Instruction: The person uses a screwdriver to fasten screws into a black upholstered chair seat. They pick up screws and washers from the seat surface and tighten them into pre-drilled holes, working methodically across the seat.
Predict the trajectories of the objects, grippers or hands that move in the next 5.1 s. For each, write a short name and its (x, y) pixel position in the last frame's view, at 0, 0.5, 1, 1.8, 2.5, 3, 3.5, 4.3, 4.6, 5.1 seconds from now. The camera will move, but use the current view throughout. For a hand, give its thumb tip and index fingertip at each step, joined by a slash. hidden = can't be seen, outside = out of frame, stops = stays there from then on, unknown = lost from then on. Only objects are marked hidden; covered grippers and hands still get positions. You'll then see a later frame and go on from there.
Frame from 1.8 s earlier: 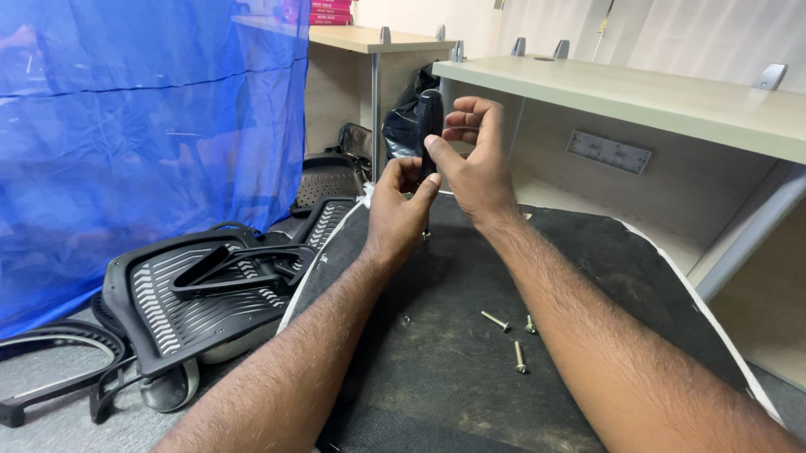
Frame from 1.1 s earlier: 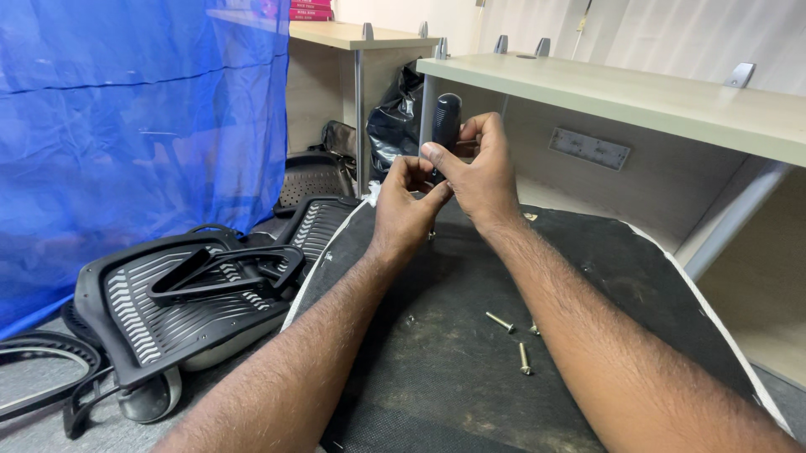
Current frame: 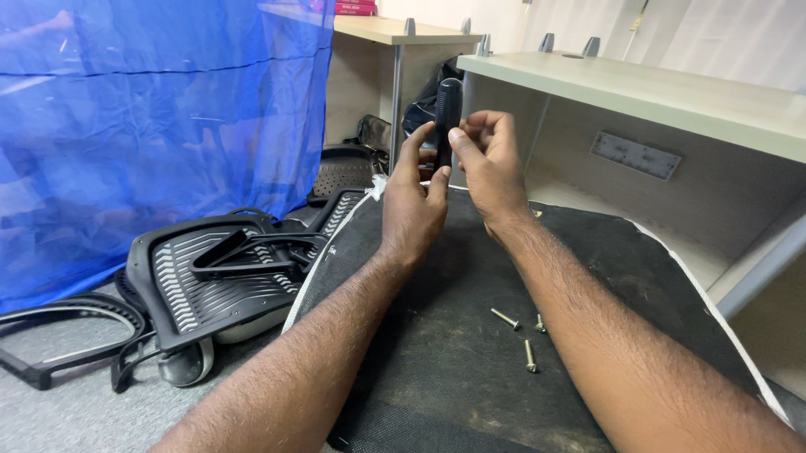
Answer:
black-handled screwdriver: (445, 133) (456, 128) (445, 142) (448, 138) (453, 131) (447, 135) (449, 138) (430, 144) (437, 129) (437, 137)
left hand: (445, 172)/(429, 125) (456, 177)/(433, 132) (449, 173)/(415, 127) (437, 171)/(422, 125) (455, 180)/(433, 133) (442, 169)/(411, 120) (436, 168)/(419, 121) (447, 172)/(425, 143) (447, 170)/(430, 152) (437, 163)/(421, 134)
right hand: (456, 133)/(468, 120) (439, 130)/(479, 108) (447, 127)/(470, 108) (466, 125)/(464, 108) (440, 134)/(478, 117) (456, 124)/(473, 107) (470, 126)/(469, 106) (430, 125)/(472, 107) (421, 133)/(458, 121) (444, 125)/(462, 110)

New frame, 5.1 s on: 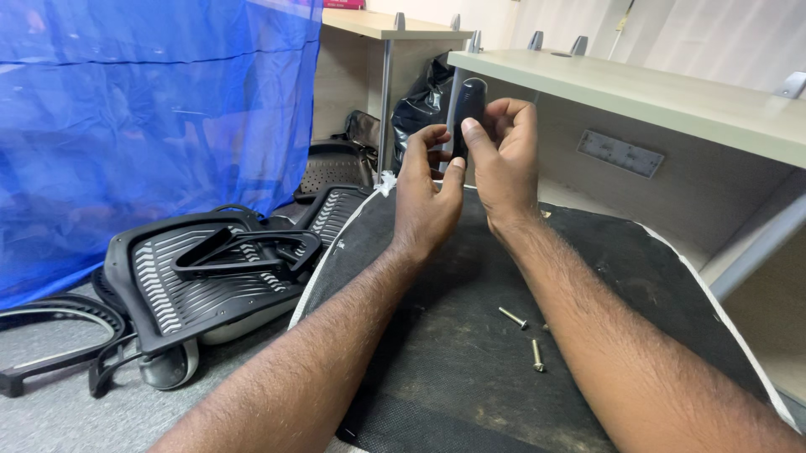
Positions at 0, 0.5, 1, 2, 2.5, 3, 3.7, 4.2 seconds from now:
left hand: (460, 163)/(444, 133) (460, 165)/(450, 153) (465, 173)/(454, 168) (454, 169)/(449, 142) (472, 175)/(448, 145) (474, 173)/(450, 143) (448, 165)/(441, 134) (453, 165)/(443, 137)
right hand: (470, 124)/(488, 109) (476, 127)/(484, 110) (453, 121)/(497, 114) (474, 130)/(486, 117) (469, 130)/(493, 127) (456, 130)/(490, 128) (477, 123)/(488, 110) (473, 121)/(493, 110)

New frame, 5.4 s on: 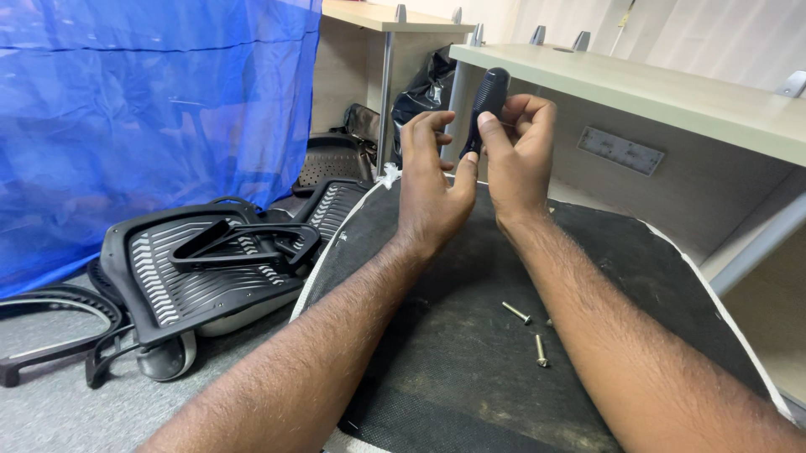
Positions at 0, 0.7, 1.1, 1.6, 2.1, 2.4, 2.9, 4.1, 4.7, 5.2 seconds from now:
black-handled screwdriver: (476, 128) (476, 133) (467, 133) (461, 140) (476, 119) (475, 134) (469, 129) (484, 117) (474, 131) (468, 135)
left hand: (470, 160)/(449, 116) (466, 166)/(453, 125) (468, 166)/(447, 127) (469, 165)/(446, 128) (475, 168)/(452, 126) (466, 162)/(448, 127) (464, 160)/(455, 127) (481, 167)/(456, 144) (466, 156)/(453, 123) (473, 160)/(452, 129)
right hand: (487, 117)/(508, 103) (498, 120)/(500, 98) (502, 112)/(517, 94) (463, 120)/(507, 95) (471, 123)/(502, 106) (480, 119)/(505, 102) (487, 120)/(499, 95) (470, 113)/(512, 90) (493, 110)/(490, 93) (475, 115)/(516, 93)

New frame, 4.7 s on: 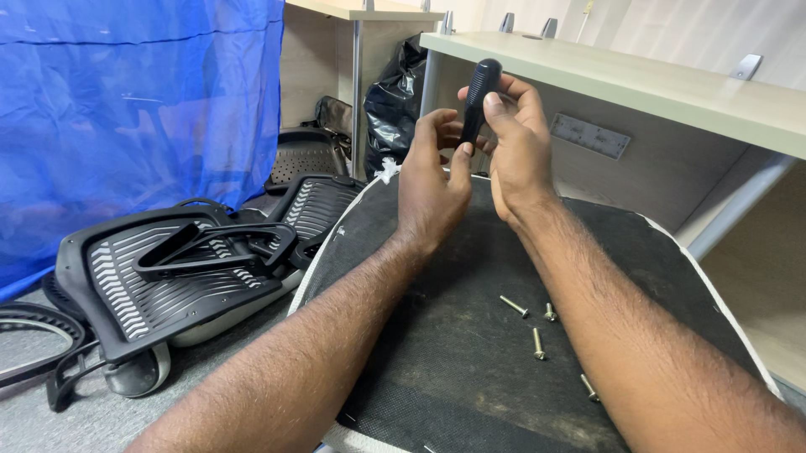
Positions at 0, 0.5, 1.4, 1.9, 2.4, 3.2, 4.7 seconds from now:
left hand: (465, 147)/(450, 113) (472, 151)/(449, 119) (464, 149)/(438, 112) (461, 153)/(434, 109) (463, 155)/(436, 114) (480, 164)/(455, 123) (480, 158)/(452, 122)
right hand: (493, 97)/(488, 80) (475, 103)/(516, 79) (476, 111)/(500, 82) (490, 111)/(499, 80) (488, 106)/(521, 74) (470, 110)/(512, 91) (475, 103)/(509, 91)

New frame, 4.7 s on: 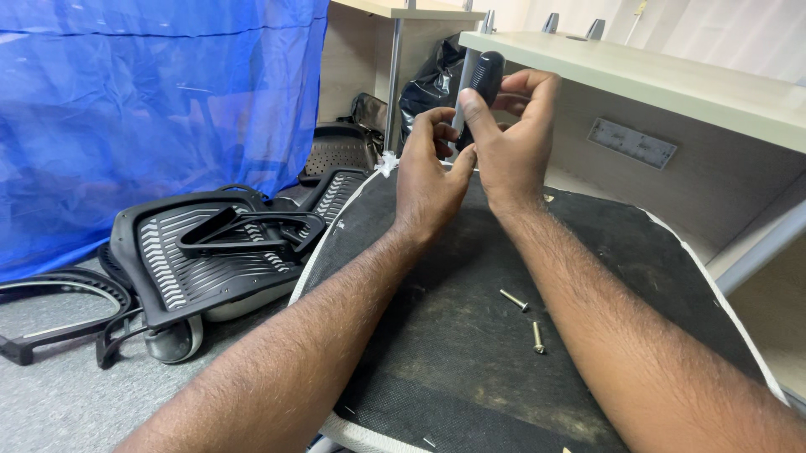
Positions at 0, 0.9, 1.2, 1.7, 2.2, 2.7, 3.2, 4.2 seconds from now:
left hand: (476, 150)/(451, 115) (461, 143)/(448, 122) (460, 141)/(461, 132) (471, 147)/(453, 142) (477, 152)/(449, 141) (464, 136)/(455, 123) (461, 141)/(462, 130) (482, 159)/(458, 147)
right hand: (470, 96)/(504, 85) (480, 104)/(494, 94) (487, 106)/(496, 91) (473, 105)/(494, 95) (463, 100)/(498, 93) (482, 100)/(502, 86) (489, 103)/(494, 79) (469, 114)/(506, 106)

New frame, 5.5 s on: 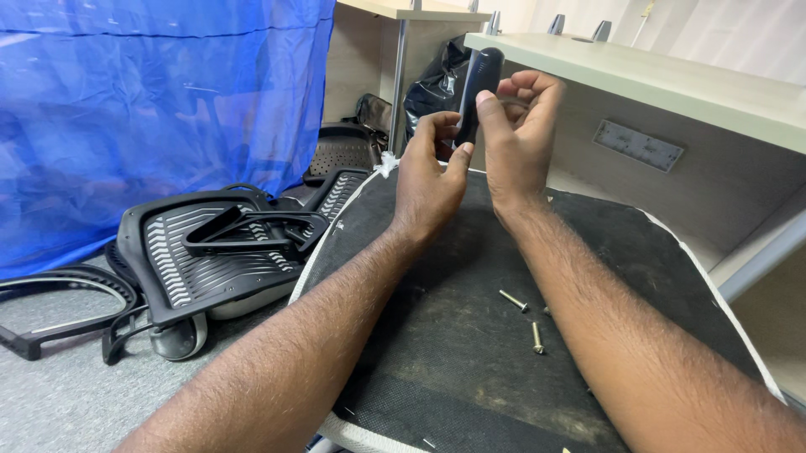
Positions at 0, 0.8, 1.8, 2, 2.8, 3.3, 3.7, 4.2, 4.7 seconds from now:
black-handled screwdriver: (470, 118) (471, 131) (488, 127) (485, 129) (485, 124) (474, 126) (478, 130) (483, 127) (489, 128)
left hand: (468, 146)/(457, 120) (475, 153)/(458, 125) (491, 154)/(479, 143) (492, 156)/(474, 144) (471, 144)/(476, 133) (473, 146)/(469, 138) (489, 151)/(466, 142) (487, 146)/(469, 137) (479, 146)/(488, 131)
right hand: (485, 97)/(516, 75) (472, 104)/(512, 86) (483, 99)/(519, 82) (477, 102)/(520, 85) (512, 97)/(515, 90) (503, 97)/(499, 96) (476, 103)/(506, 102) (489, 101)/(511, 102) (516, 102)/(515, 102)

